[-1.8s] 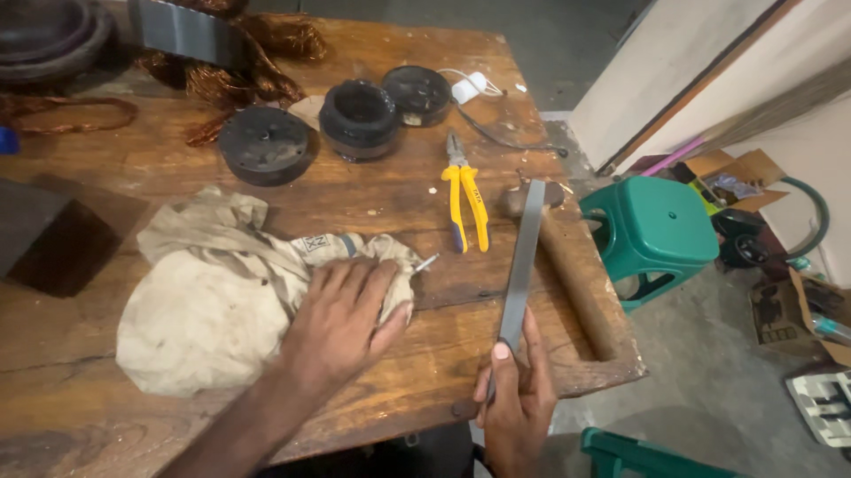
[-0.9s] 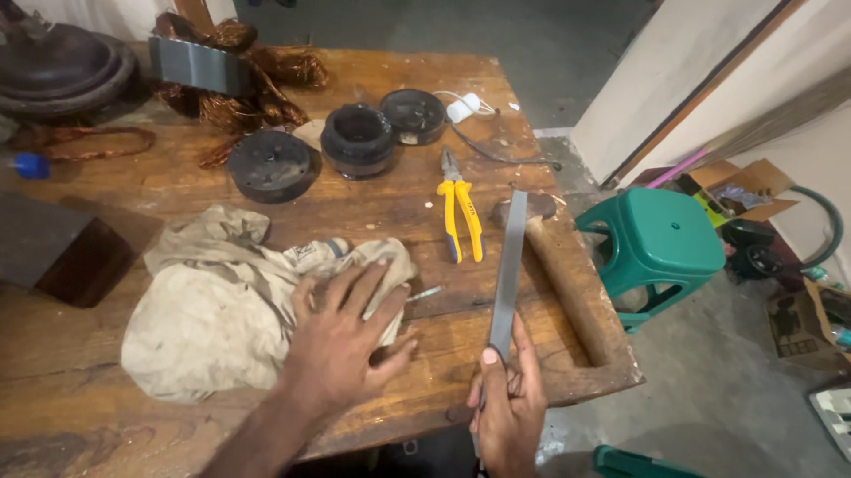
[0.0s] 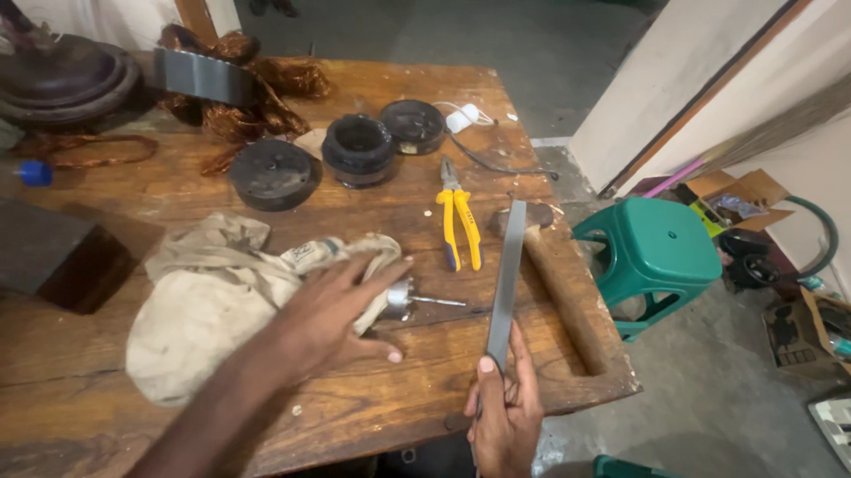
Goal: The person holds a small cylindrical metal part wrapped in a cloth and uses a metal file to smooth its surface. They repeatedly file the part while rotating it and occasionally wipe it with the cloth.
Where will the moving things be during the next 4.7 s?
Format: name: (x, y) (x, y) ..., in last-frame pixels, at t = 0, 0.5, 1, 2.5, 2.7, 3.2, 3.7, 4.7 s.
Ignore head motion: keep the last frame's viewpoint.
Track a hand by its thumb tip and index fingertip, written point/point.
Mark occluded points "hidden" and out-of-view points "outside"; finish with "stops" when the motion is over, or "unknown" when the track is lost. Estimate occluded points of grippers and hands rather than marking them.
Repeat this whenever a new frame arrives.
flat gray metal file: (505, 295) (440, 314) (422, 310) (428, 327) (407, 286) (427, 306) (427, 325) (415, 289)
left hand: (396, 348)/(403, 261) (406, 342)/(389, 274) (400, 341)/(389, 276) (402, 329)/(386, 267) (398, 346)/(389, 278) (400, 344)/(387, 281) (406, 347)/(385, 273) (407, 349)/(383, 290)
right hand: (484, 360)/(506, 323) (438, 383)/(457, 335) (426, 380)/(439, 335) (430, 378)/(441, 343) (426, 353)/(437, 323) (430, 376)/(440, 332) (433, 387)/(445, 344) (421, 351)/(436, 313)

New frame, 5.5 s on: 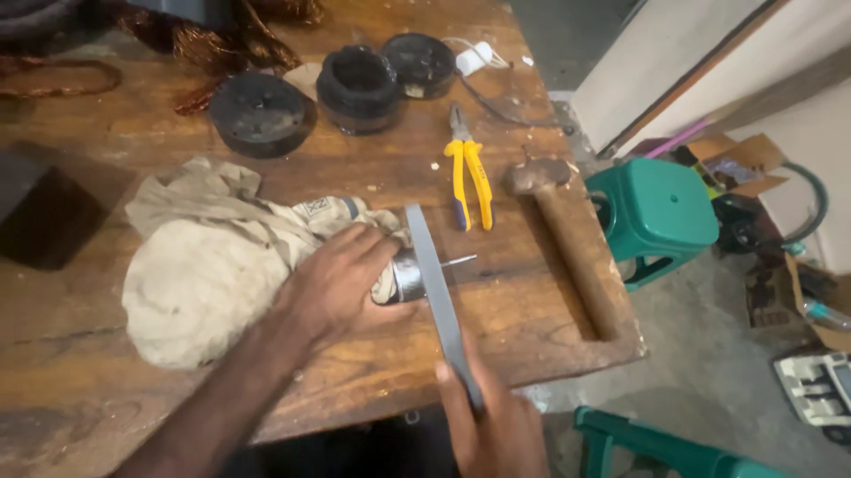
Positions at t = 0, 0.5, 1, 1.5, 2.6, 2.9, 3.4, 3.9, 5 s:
flat gray metal file: (441, 305) (461, 340) (439, 319) (442, 309) (454, 346) (464, 329) (444, 306) (450, 322) (441, 264)
left hand: (415, 311)/(395, 244) (414, 310)/(398, 235) (415, 311)/(399, 238) (414, 315)/(400, 239) (417, 312)/(395, 236) (423, 311)/(399, 222) (421, 306)/(399, 229) (415, 303)/(403, 231) (418, 301)/(394, 237)
right hand: (447, 363)/(462, 318) (464, 406)/(471, 360) (446, 386)/(464, 342) (443, 365)/(459, 323) (457, 415)/(473, 368) (465, 400)/(483, 358) (446, 369)/(464, 325) (447, 372)/(471, 334) (450, 332)/(460, 291)

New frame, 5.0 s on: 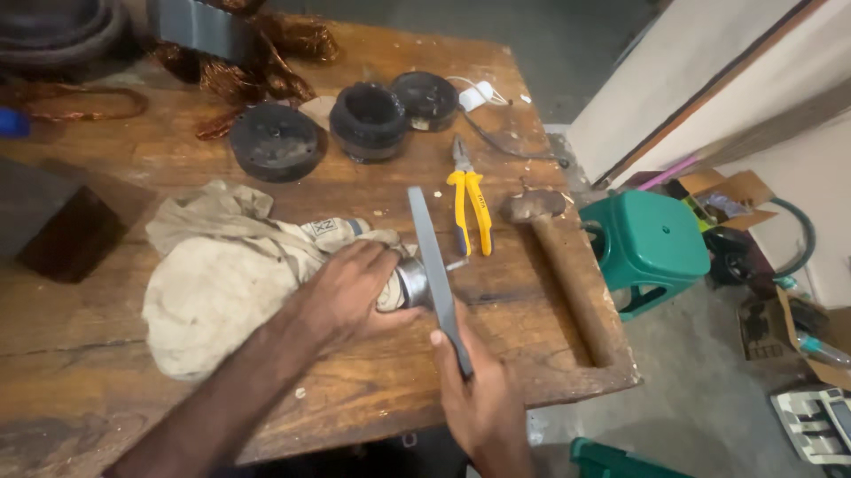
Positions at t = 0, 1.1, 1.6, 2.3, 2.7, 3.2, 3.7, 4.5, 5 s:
flat gray metal file: (437, 281) (557, 251) (620, 265) (575, 261) (575, 260) (572, 261) (487, 298) (427, 311) (428, 312)
cylindrical metal rotor with shaft: (414, 281) (403, 262) (404, 265) (417, 274) (417, 274) (416, 298) stops
dirty beige cloth: (239, 281) (230, 283) (262, 255) (214, 275) (241, 268) (234, 274) (236, 279) stops
left hand: (415, 317)/(393, 255) (408, 296)/(383, 229) (410, 316)/(382, 235) (282, 216)/(309, 204) (369, 250)/(381, 248) (398, 341)/(394, 255) (405, 322)/(407, 243) (407, 346)/(399, 252) (407, 327)/(394, 249)
right hand: (445, 347)/(456, 308) (533, 320)/(563, 283) (560, 349)/(612, 321) (539, 321)/(577, 290) (539, 317)/(578, 289) (536, 320)/(576, 291) (478, 365)/(516, 321) (427, 376)/(454, 320) (425, 377)/(450, 326)

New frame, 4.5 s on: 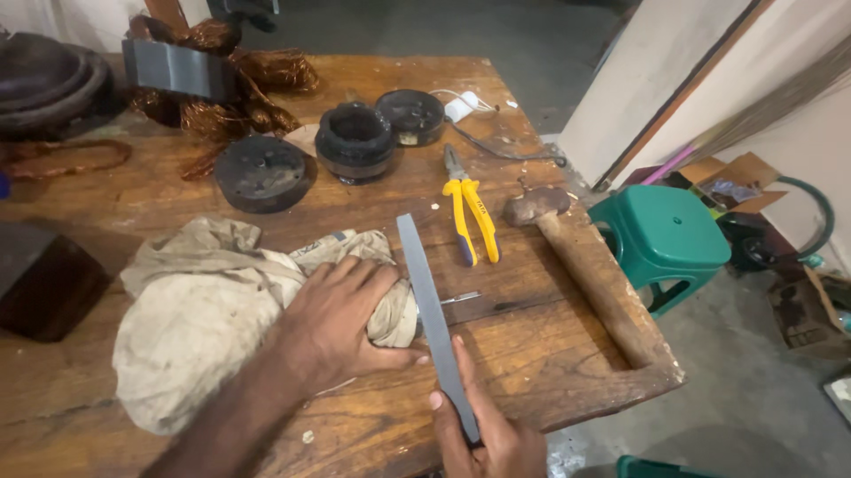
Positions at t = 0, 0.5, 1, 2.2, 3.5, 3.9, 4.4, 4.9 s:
flat gray metal file: (435, 327) (435, 327) (437, 330) (428, 298) (451, 358) (439, 323) (446, 330) (451, 336)
left hand: (418, 369)/(398, 269) (415, 348)/(393, 266) (407, 353)/(395, 273) (408, 347)/(389, 278) (415, 354)/(392, 273) (417, 364)/(392, 280) (420, 373)/(401, 274) (422, 365)/(398, 276)
right hand: (444, 400)/(465, 334) (441, 400)/(462, 341) (445, 400)/(464, 338) (439, 370)/(457, 319) (457, 429)/(476, 365) (448, 391)/(467, 340) (457, 392)/(472, 328) (455, 403)/(473, 338)

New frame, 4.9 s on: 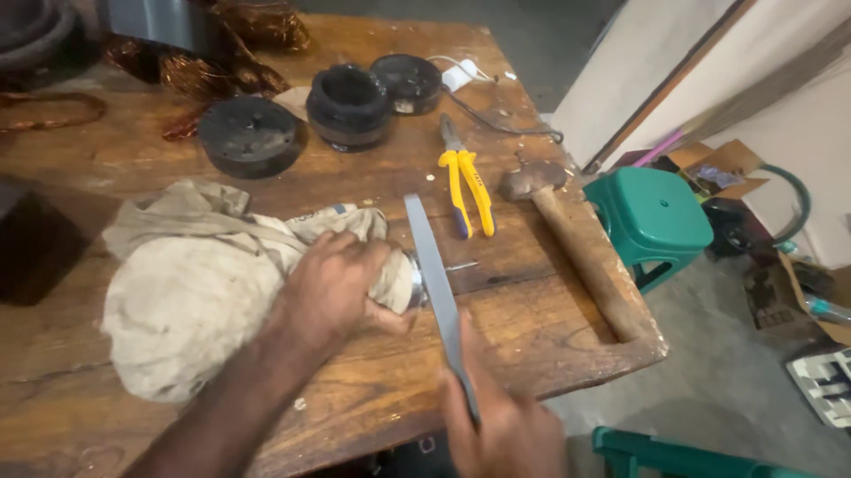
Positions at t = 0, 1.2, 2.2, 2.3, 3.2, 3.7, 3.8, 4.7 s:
flat gray metal file: (443, 305) (425, 256) (431, 271) (445, 321) (462, 342) (444, 295) (437, 283) (434, 277)
left hand: (413, 334)/(390, 246) (421, 312)/(386, 245) (425, 319)/(387, 241) (422, 319)/(388, 242) (419, 313)/(387, 248) (420, 315)/(384, 249) (422, 319)/(390, 244) (425, 321)/(397, 242)
right hand: (445, 369)/(464, 308) (442, 325)/(451, 283) (443, 341)/(459, 289) (448, 372)/(469, 311) (457, 387)/(475, 327) (453, 367)/(464, 316) (446, 347)/(452, 303) (448, 345)/(451, 304)

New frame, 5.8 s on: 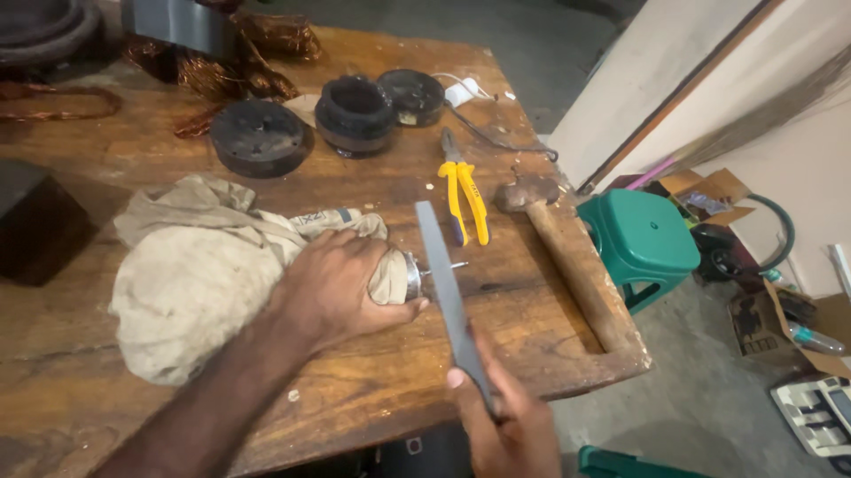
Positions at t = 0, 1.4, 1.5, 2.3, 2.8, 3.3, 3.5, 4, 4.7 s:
flat gray metal file: (452, 305) (427, 271) (420, 262) (425, 263) (421, 265) (532, 266) (543, 243) (534, 253) (542, 248)
cylindrical metal rotor with shaft: (411, 276) (415, 287) (410, 285) (411, 281) (413, 294) (412, 278) (400, 281) (383, 286) (392, 189)
dirty beige cloth: (221, 276) (217, 278) (215, 278) (216, 278) (218, 276) (216, 277) (195, 265) (262, 322) (291, 297)
left hand: (417, 314)/(374, 260) (416, 322)/(391, 248) (414, 330)/(390, 251) (416, 324)/(385, 258) (417, 332)/(391, 258) (403, 312)/(383, 248) (288, 190)/(291, 192) (427, 410)/(430, 368) (415, 364)/(420, 341)
right hand: (457, 379)/(474, 331) (436, 333)/(441, 292) (429, 321)/(433, 279) (437, 335)/(445, 301) (424, 325)/(438, 283) (526, 333)/(554, 292) (526, 304)/(559, 266) (518, 322)/(554, 277) (520, 311)/(557, 274)

